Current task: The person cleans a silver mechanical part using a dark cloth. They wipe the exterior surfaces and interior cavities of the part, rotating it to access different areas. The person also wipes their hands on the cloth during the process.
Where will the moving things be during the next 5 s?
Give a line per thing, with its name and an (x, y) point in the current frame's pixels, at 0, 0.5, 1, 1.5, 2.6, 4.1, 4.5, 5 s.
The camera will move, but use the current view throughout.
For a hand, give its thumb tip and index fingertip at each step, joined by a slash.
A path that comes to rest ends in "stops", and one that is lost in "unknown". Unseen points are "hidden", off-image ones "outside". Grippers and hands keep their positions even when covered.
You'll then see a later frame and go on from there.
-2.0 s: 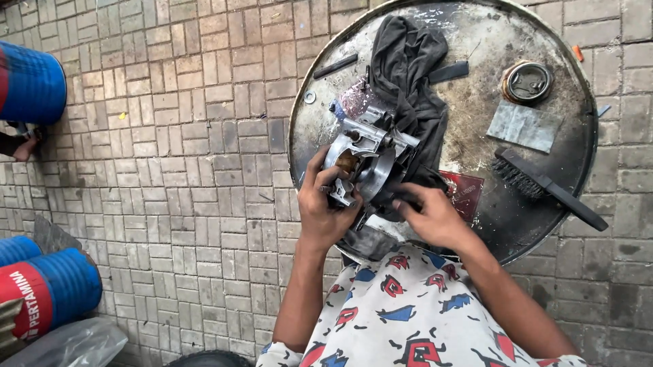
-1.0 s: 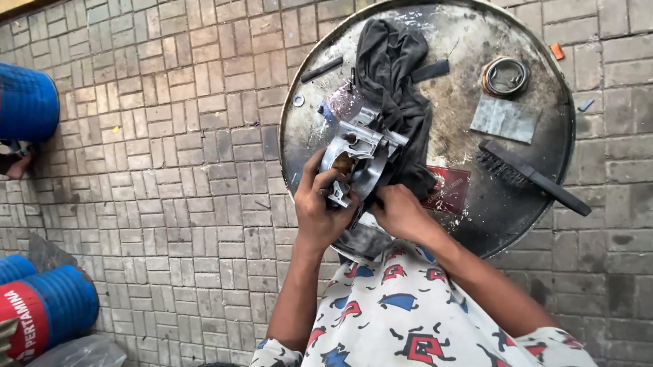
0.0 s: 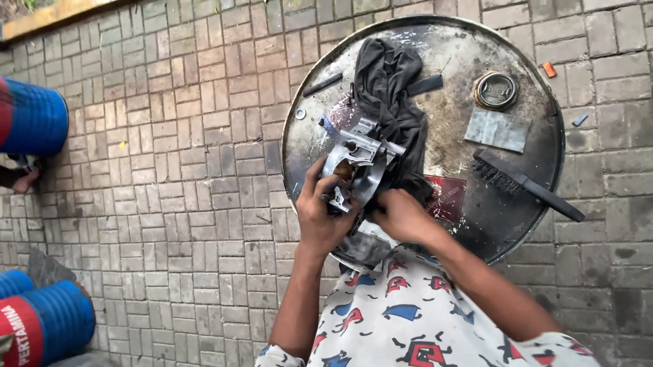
left hand: (350, 193)/(342, 183) (349, 192)/(342, 183) (350, 193)/(342, 182) (349, 191)/(341, 180) (347, 190)/(340, 179) (340, 180)/(328, 171) (348, 187)/(338, 179) (353, 189)/(343, 182)
right hand: (373, 214)/(383, 221) (371, 213)/(378, 218) (375, 215)/(376, 217) (369, 207)/(376, 215) (380, 217)/(382, 221) (371, 205)/(363, 198) (379, 208)/(373, 204) (382, 208)/(381, 205)

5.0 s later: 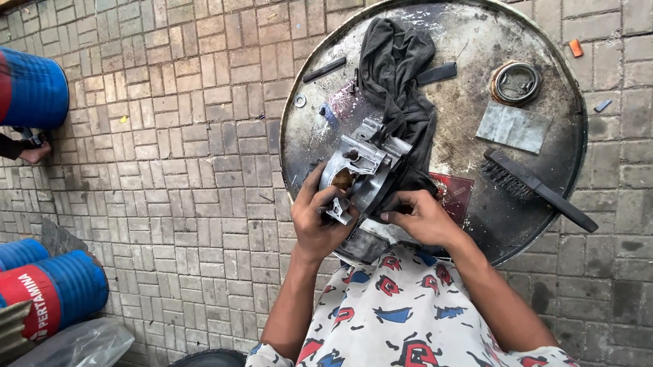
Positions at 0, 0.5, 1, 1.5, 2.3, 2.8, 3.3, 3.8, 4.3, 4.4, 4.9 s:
silver engine crankcase half: (364, 171) (363, 173) (357, 170) (355, 170) (359, 169) (353, 169) (353, 173) (350, 170) (351, 172) (350, 172) (325, 178)
left hand: (351, 202)/(340, 197) (349, 201)/(340, 197) (348, 197)/(339, 194) (350, 198)/(339, 193) (347, 198)/(338, 195) (347, 198)/(337, 193) (346, 199)/(338, 194) (343, 197)/(331, 189) (338, 196)/(328, 188) (336, 194)/(326, 187) (306, 201)/(287, 200)
right hand: (382, 216)/(382, 212) (375, 214)/(373, 210) (374, 219)/(377, 218) (358, 205)/(373, 209) (367, 215)/(379, 215) (363, 208)/(375, 209) (362, 209)/(374, 206) (388, 225)/(387, 222) (387, 211)/(384, 204) (383, 210)/(380, 201) (375, 212)/(370, 205)

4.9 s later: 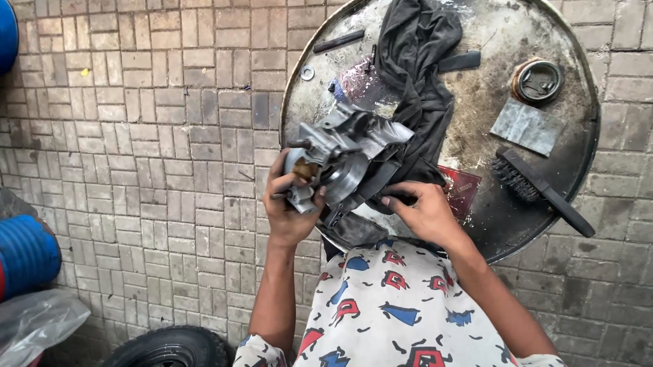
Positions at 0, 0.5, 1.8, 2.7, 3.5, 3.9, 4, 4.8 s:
silver engine crankcase half: (345, 161) (339, 159) (344, 176) (356, 182) (437, 162) (433, 175) (431, 181) (425, 205)
left hand: (321, 185)/(301, 183) (314, 182)/(291, 182) (312, 189)/(290, 185) (325, 207)/(295, 167) (419, 188)/(412, 150) (416, 208)/(412, 174) (415, 211)/(410, 177) (412, 236)/(407, 204)
right hand: (387, 202)/(382, 195) (367, 203)/(364, 199) (389, 206)/(384, 200) (405, 207)/(401, 199) (407, 198)/(410, 193) (410, 204)/(409, 195) (420, 200)/(416, 190) (424, 207)/(415, 191)

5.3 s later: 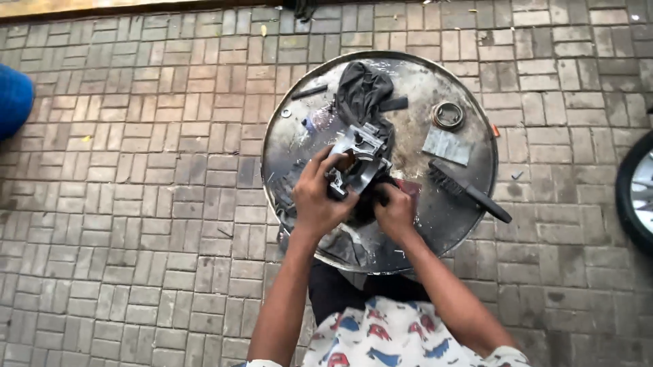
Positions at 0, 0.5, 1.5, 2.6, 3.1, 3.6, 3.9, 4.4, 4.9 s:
right hand: (377, 201)/(375, 192) (371, 210)/(369, 198) (374, 219)/(365, 202) (375, 215)/(380, 224) (375, 230)/(375, 227) (369, 232)/(368, 222) (367, 234)/(370, 226) (375, 237)/(368, 212) (355, 237)/(359, 229)

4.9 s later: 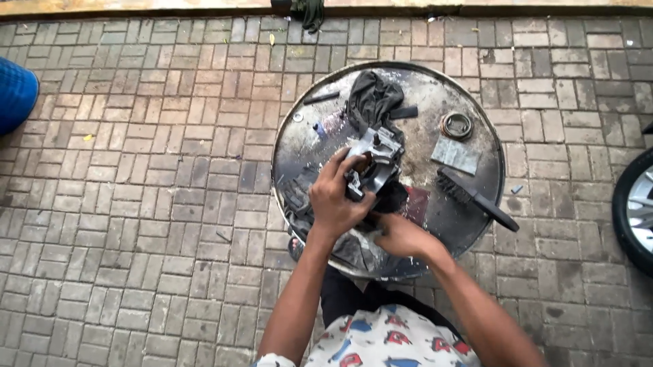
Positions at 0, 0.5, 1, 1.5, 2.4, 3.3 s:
right hand: (366, 243)/(369, 236) (386, 234)/(392, 236) (370, 240)/(378, 239) (389, 230)/(392, 233) (389, 224)/(389, 230) (369, 244)/(373, 237)

